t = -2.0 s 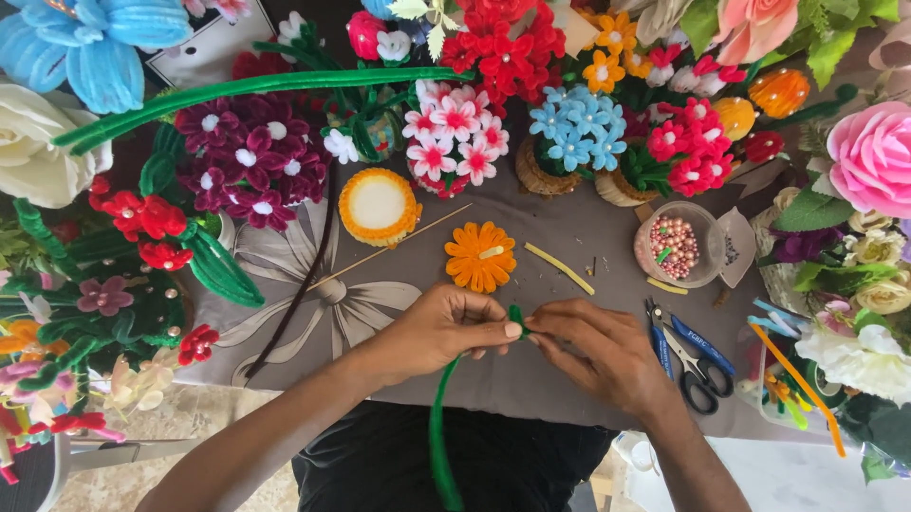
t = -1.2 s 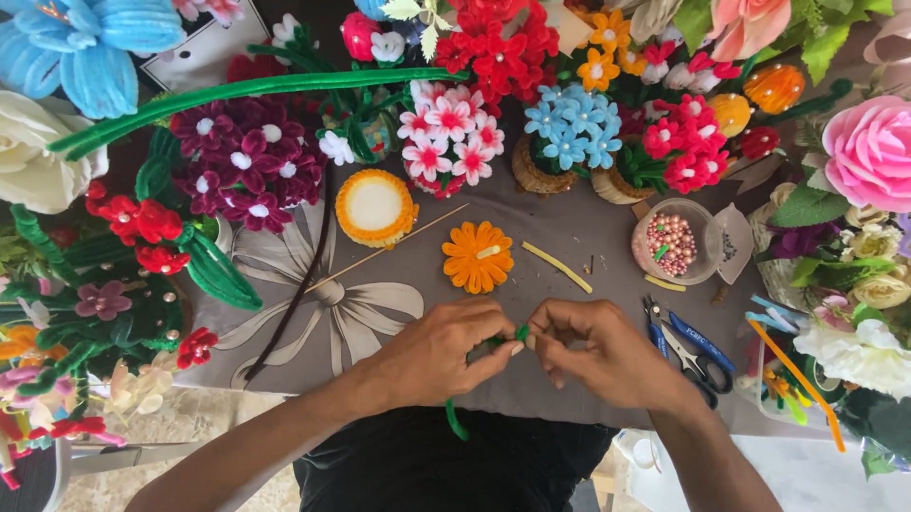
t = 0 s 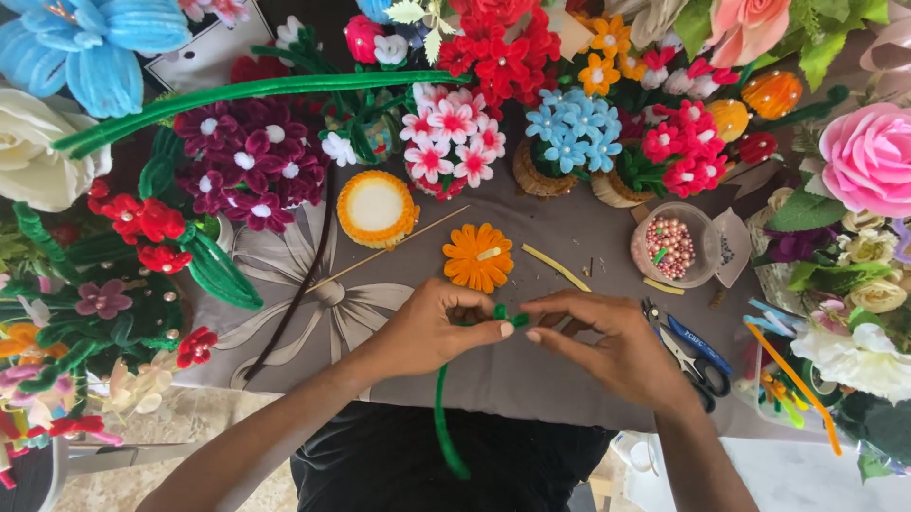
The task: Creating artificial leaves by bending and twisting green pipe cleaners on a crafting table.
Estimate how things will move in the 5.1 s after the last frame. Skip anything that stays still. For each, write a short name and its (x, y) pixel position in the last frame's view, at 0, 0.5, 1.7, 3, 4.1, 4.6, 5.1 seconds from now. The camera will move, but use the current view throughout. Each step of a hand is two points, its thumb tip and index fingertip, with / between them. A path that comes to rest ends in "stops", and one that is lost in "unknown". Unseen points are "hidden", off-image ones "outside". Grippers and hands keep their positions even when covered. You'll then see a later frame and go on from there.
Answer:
green pipe cleaner: (443, 378) (446, 377) (453, 384) (448, 369) (565, 384) (576, 384) (571, 387)
left hand: (509, 326)/(496, 343) (508, 328)/(505, 338) (510, 342)/(509, 346) (517, 323)/(517, 323) (527, 309)/(519, 330) (524, 314)/(519, 332) (529, 320)/(515, 342)
right hand: (532, 336)/(518, 308) (527, 332)/(510, 320) (512, 330)/(505, 328) (545, 316)/(521, 314) (534, 339)/(531, 334) (548, 324)/(553, 311) (551, 322)/(557, 307)

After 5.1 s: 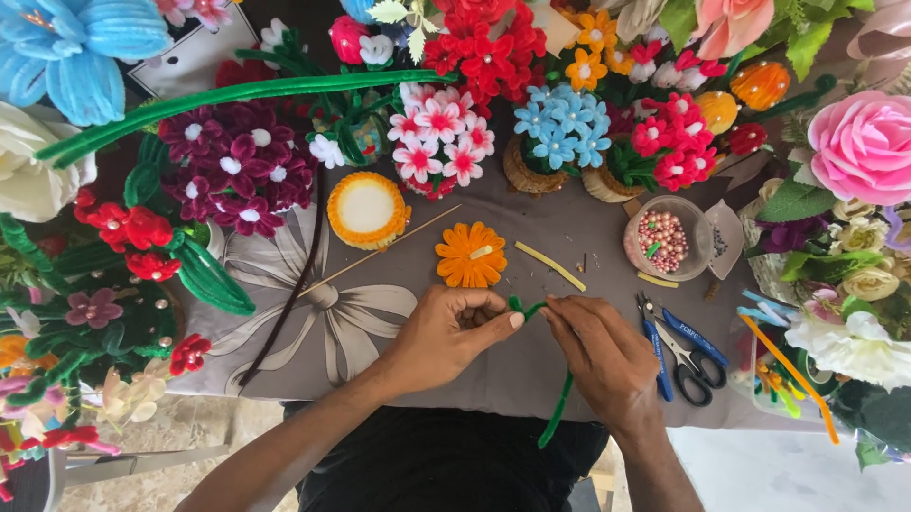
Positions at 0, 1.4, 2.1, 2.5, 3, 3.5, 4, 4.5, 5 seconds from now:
green pipe cleaner: (567, 384) (496, 339) (484, 333) (500, 337) (478, 345) (483, 344) (497, 337) stops
left hand: (522, 318)/(509, 340) (519, 297)/(505, 323) (521, 296)/(522, 305) (525, 296)/(519, 313) (525, 322)/(511, 337) (523, 319)/(508, 334) (515, 304)/(511, 321) (516, 304)/(519, 308) (518, 304)/(522, 304)
right hand: (544, 319)/(550, 304) (533, 308)/(532, 295) (527, 295)/(531, 290) (531, 295)/(531, 288) (534, 332)/(529, 305) (533, 324)/(528, 307) (534, 315)/(529, 307) (531, 313)/(527, 305) (530, 309)/(525, 300)

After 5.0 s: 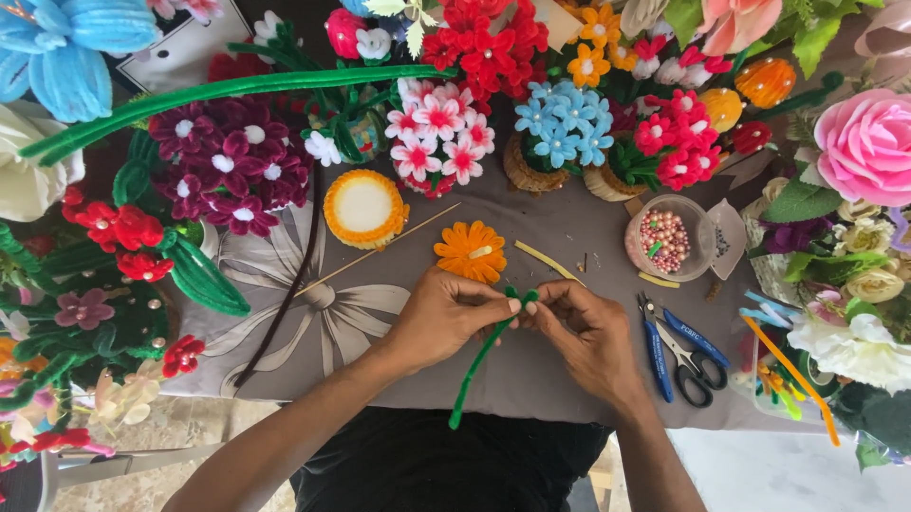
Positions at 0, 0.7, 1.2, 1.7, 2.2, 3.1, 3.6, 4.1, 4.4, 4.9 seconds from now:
green pipe cleaner: (494, 336) (491, 330) (518, 288) (516, 298) (521, 299) (486, 334) (490, 329) (515, 306) (516, 305) (525, 309)
left hand: (517, 305)/(521, 305) (521, 295)/(520, 304) (519, 295)/(516, 307) (514, 304)/(514, 317) (520, 307)/(517, 323) (523, 324)/(517, 332) (520, 322)/(517, 328) (518, 320)/(511, 336) (519, 316)/(514, 334) (511, 319)/(514, 323)
right hand: (530, 310)/(525, 301) (532, 296)/(525, 292) (534, 298)/(529, 294) (540, 299)/(536, 307) (546, 298)/(536, 307) (540, 327)/(526, 322) (529, 331)/(526, 321) (527, 331)/(522, 317) (532, 330)/(520, 317) (533, 326)/(532, 330)

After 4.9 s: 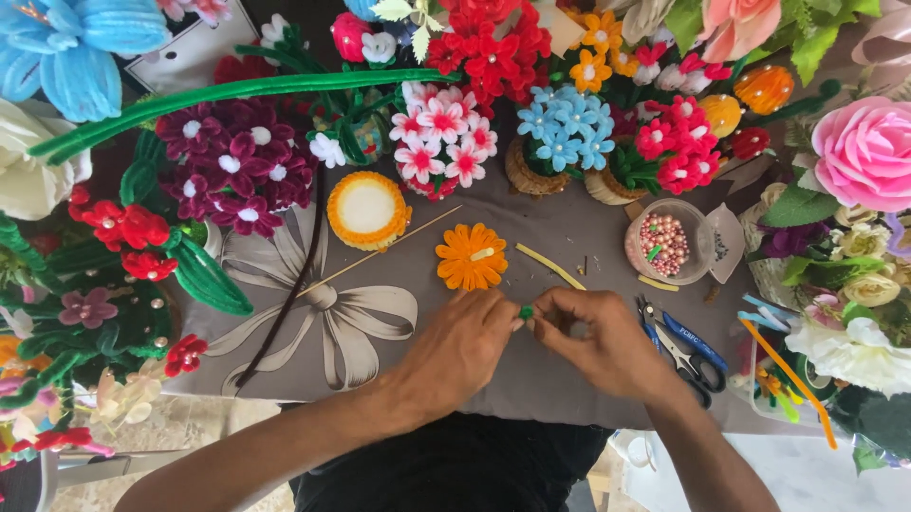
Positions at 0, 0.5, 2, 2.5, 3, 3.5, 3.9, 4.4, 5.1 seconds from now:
green pipe cleaner: (525, 311) (502, 303) (495, 317) (500, 310) (502, 307) (502, 306) (506, 310) (507, 313) (480, 339)
left hand: (511, 321)/(515, 325) (504, 314)/(500, 331) (505, 324)/(498, 335) (510, 319)/(501, 334) (510, 310)/(498, 327) (520, 309)/(507, 327) (511, 324)/(498, 337) (514, 332)/(498, 340) (520, 317)/(514, 325)
right hand: (534, 328)/(532, 332) (530, 334)/(515, 319) (525, 321)/(523, 328) (527, 316)/(523, 326) (533, 313)/(526, 313) (534, 303)/(533, 310) (524, 327)/(513, 308) (527, 331)/(516, 321) (538, 322)/(532, 303)

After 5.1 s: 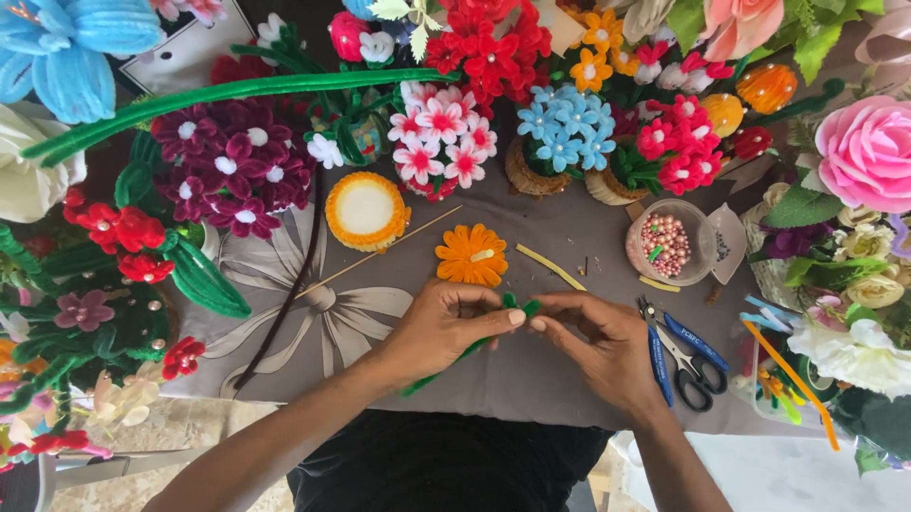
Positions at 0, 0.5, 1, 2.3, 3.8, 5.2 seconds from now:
green pipe cleaner: (481, 341) (524, 360) (526, 310) (532, 313) (534, 312) (541, 355)
left hand: (521, 319)/(515, 327) (533, 323)/(539, 322) (526, 310)/(530, 309) (526, 318)/(528, 314) (528, 322)/(530, 315) (537, 357)/(543, 366)
right hand: (540, 324)/(533, 305) (530, 338)/(533, 325) (537, 327)/(531, 315) (548, 330)/(542, 321) (543, 316)/(539, 327) (553, 356)/(549, 350)

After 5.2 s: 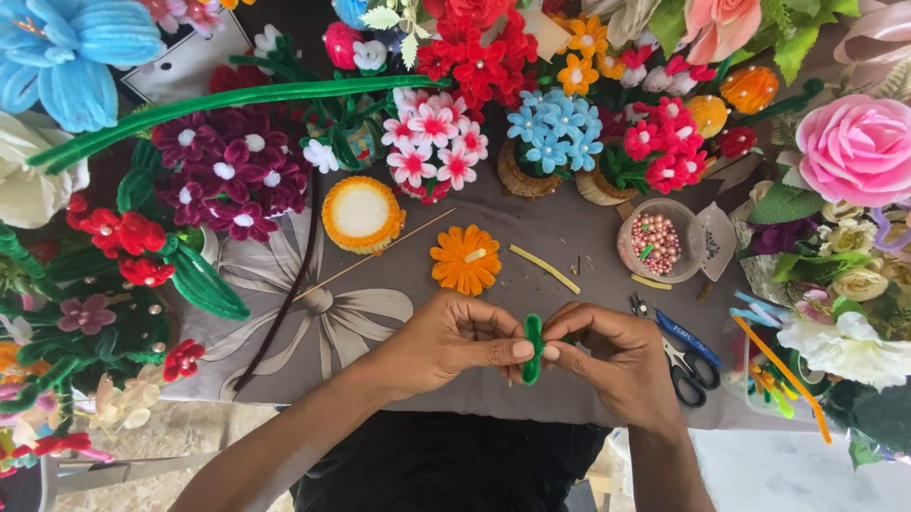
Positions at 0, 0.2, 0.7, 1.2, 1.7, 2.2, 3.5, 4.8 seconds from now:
green pipe cleaner: (534, 348) (535, 350) (536, 351) (519, 339) (501, 346) (509, 347) (510, 338) (580, 307)
left hand: (529, 351)/(536, 359) (529, 355)/(536, 357) (530, 356)/(538, 354) (518, 338)/(523, 330) (519, 360)/(513, 364) (511, 349)/(513, 348) (514, 332)/(528, 334) (583, 335)/(586, 319)
right hand: (545, 350)/(542, 344) (547, 353)/(543, 350) (547, 350)/(541, 350) (546, 342)/(543, 338) (536, 360)/(518, 356) (546, 356)/(528, 350) (526, 342)/(514, 337) (604, 314)/(604, 311)

